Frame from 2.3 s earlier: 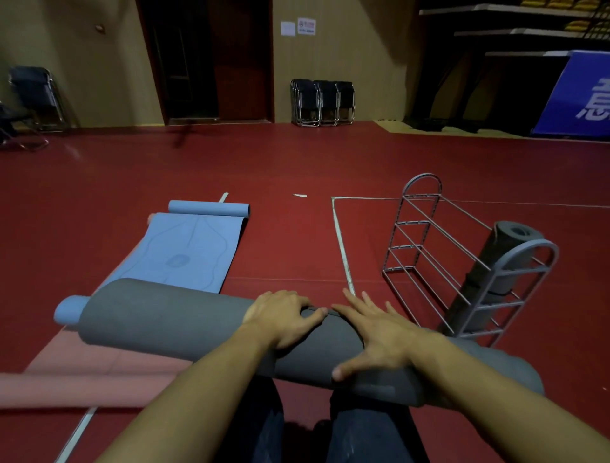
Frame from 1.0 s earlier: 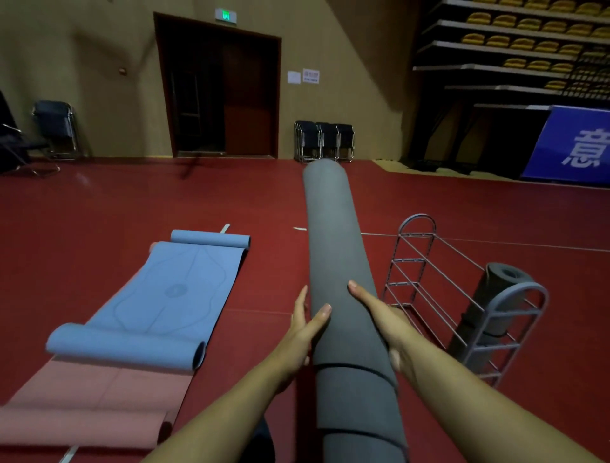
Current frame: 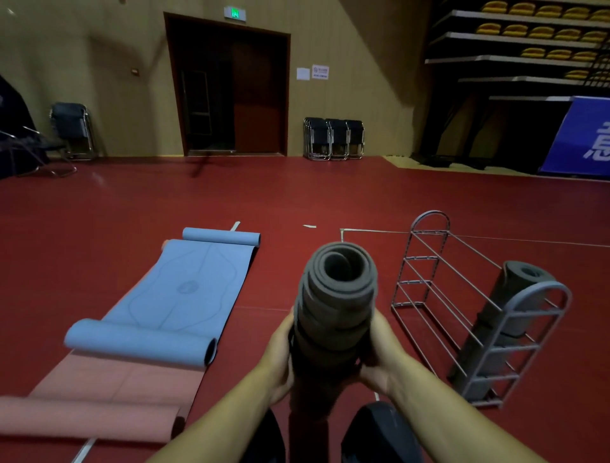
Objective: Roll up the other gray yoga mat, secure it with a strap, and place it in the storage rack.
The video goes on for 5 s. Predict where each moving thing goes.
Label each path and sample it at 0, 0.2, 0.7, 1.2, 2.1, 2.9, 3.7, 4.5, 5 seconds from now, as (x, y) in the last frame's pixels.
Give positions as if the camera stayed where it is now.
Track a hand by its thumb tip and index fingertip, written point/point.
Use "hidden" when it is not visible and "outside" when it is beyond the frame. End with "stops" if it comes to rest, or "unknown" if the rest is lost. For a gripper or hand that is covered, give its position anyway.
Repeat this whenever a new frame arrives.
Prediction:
gray yoga mat: (330, 329) (325, 342) (318, 363) (312, 374) (309, 403) (310, 420) (318, 419) (310, 418) (314, 415)
left hand: (304, 311)/(331, 317) (295, 311)/(324, 314) (290, 337)/(319, 357) (309, 284)/(322, 295) (298, 346)/(294, 338) (294, 335)/(280, 373) (290, 358)/(289, 385) (294, 359)/(274, 374) (303, 373)/(279, 371)
right hand: (354, 293)/(324, 309) (362, 282)/(321, 300) (345, 315)/(320, 324) (338, 327)/(337, 330) (323, 358)/(337, 335) (319, 347)/(334, 364) (333, 356)/(343, 334) (329, 356)/(337, 345) (331, 358)/(338, 356)

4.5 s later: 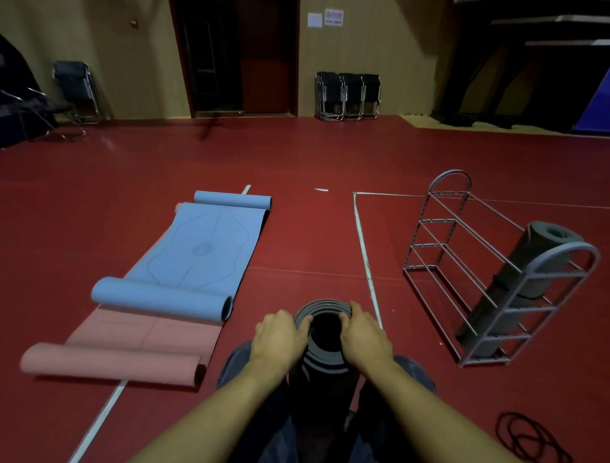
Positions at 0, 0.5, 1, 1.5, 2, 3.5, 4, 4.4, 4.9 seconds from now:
gray yoga mat: (324, 368) (327, 365) (331, 335) (325, 377) (329, 386) (380, 288) (406, 322) (395, 349) (394, 340)
black elastic strap: (531, 438) (531, 438) (531, 438) (531, 438) (531, 438) (531, 438) (531, 438) (531, 438) (466, 399)
left hand: (308, 314)/(288, 328) (317, 327)/(293, 325) (319, 312)/(305, 305) (308, 307)/(298, 337) (313, 346)/(311, 379) (394, 320)/(387, 311) (423, 354)/(411, 356) (411, 365)/(400, 376) (406, 346)/(397, 364)
right hand: (343, 312)/(351, 302) (344, 313)/(352, 313) (350, 305)/(352, 297) (341, 316)/(344, 344) (333, 341)/(333, 373) (405, 313)/(409, 304) (479, 394)/(485, 401) (480, 421)/(482, 429) (451, 383)/(449, 391)

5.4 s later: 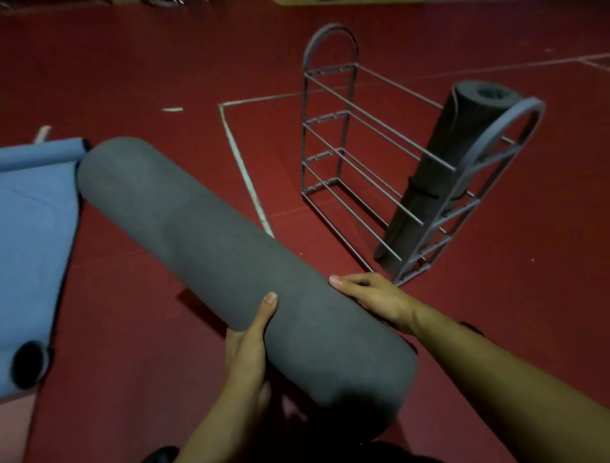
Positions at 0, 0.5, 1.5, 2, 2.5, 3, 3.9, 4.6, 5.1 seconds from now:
gray yoga mat: (253, 282) (91, 390) outside outside outside outside outside outside (76, 453)
black elastic strap: hidden hidden outside outside (143, 250) (76, 378) (59, 394) (118, 367) (147, 379)
left hand: (280, 297)/(268, 292) outside outside/(96, 445) outside (32, 430)/outside (46, 445)/outside outside outside outside
right hand: (329, 279)/(326, 293) (123, 282)/(133, 294) outside/(117, 341) outside/(57, 382) (154, 286)/(95, 294) (61, 384)/(9, 408) outside/(106, 416) (149, 356)/(184, 358) (152, 364)/(169, 349)

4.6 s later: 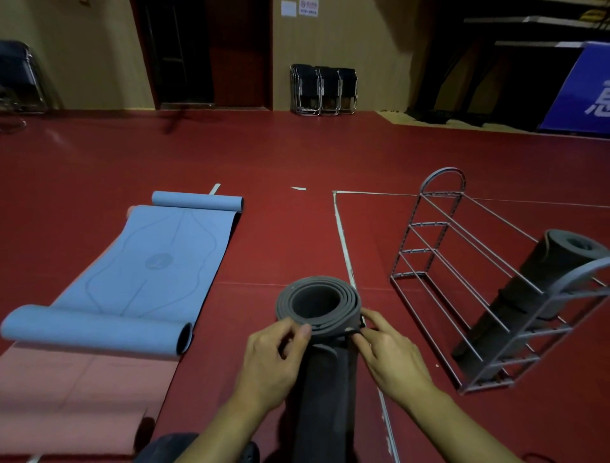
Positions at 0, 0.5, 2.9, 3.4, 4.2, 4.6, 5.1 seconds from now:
gray yoga mat: (322, 368) (324, 360) (283, 335) (299, 299) (311, 322) (313, 344) (311, 347)
black elastic strap: (329, 335) (337, 348) (266, 268) (266, 268) (310, 337) (317, 361) (316, 363)
left hand: (307, 327)/(295, 350) (329, 358)/(321, 359) (271, 347)/(275, 358) (286, 344)/(281, 330) (277, 281)/(292, 287) (275, 296)/(280, 318) (273, 306)/(275, 330)
right hand: (352, 333)/(354, 346) (353, 337)/(349, 337) (294, 353)/(302, 351) (305, 360)/(317, 333) (340, 293)/(326, 294) (357, 297)/(343, 312) (352, 303)/(346, 313)

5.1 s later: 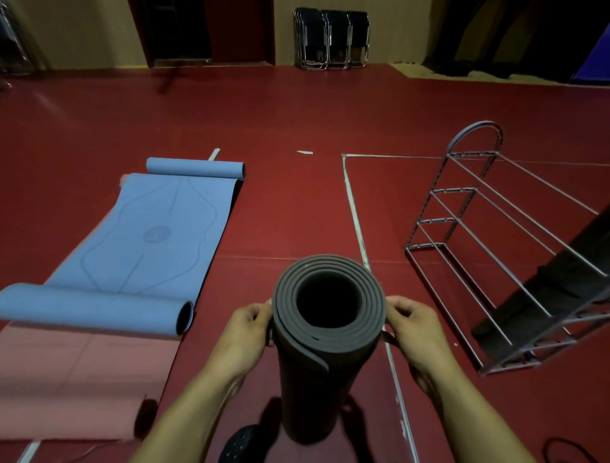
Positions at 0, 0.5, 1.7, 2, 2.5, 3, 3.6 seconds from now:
gray yoga mat: (321, 351) (324, 343) (329, 334) (328, 335) (308, 343) (323, 341) (322, 340)
black elastic strap: (327, 366) (329, 364) (343, 376) (337, 388) (337, 388) (318, 381) (316, 388)
left hand: (274, 299)/(276, 328) (278, 301)/(281, 305) (320, 359)/(301, 339) (306, 338)/(287, 317) (252, 278)/(281, 278) (279, 332)/(290, 348) (275, 353)/(277, 367)
right hand: (373, 296)/(365, 309) (378, 300)/(374, 305) (388, 257)/(356, 255) (376, 266)/(351, 262) (348, 304)/(355, 301) (356, 344)/(352, 354) (355, 350)/(354, 369)

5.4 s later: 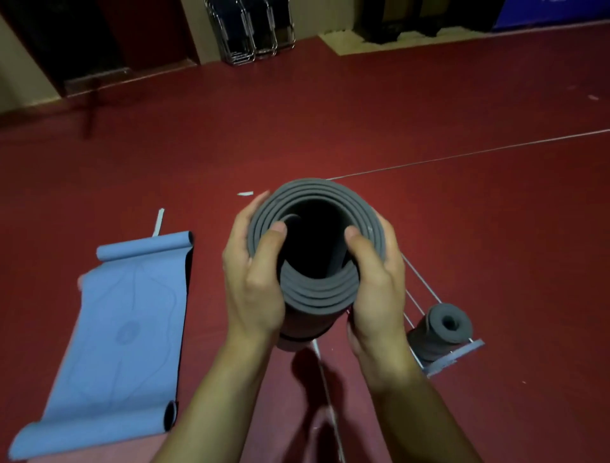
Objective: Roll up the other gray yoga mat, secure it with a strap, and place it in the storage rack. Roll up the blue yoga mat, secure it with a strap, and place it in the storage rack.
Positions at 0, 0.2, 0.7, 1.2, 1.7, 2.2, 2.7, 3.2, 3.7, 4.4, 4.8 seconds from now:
gray yoga mat: (315, 267) (378, 233) (460, 159) (452, 162) (446, 221) (429, 274) (415, 293) (420, 274) (420, 274) hidden hidden
left hand: (278, 218)/(273, 191) (322, 180)/(317, 153) (427, 118)/(422, 101) (449, 134)/(445, 122) (443, 200)/(438, 191) (417, 269)/(413, 272) (403, 287)/(400, 285) (391, 248)/(398, 244) (327, 231)/(328, 234) (75, 432)/(85, 417) outside
right hand: (350, 227)/(356, 201) (414, 186)/(416, 159) (503, 135)/(506, 119) (493, 147)/(504, 140) (466, 205)/(469, 204) (442, 262)/(441, 261) (424, 281)/(427, 283) (439, 264)/(435, 271) (358, 238)/(356, 240) (133, 379)/(121, 394) outside

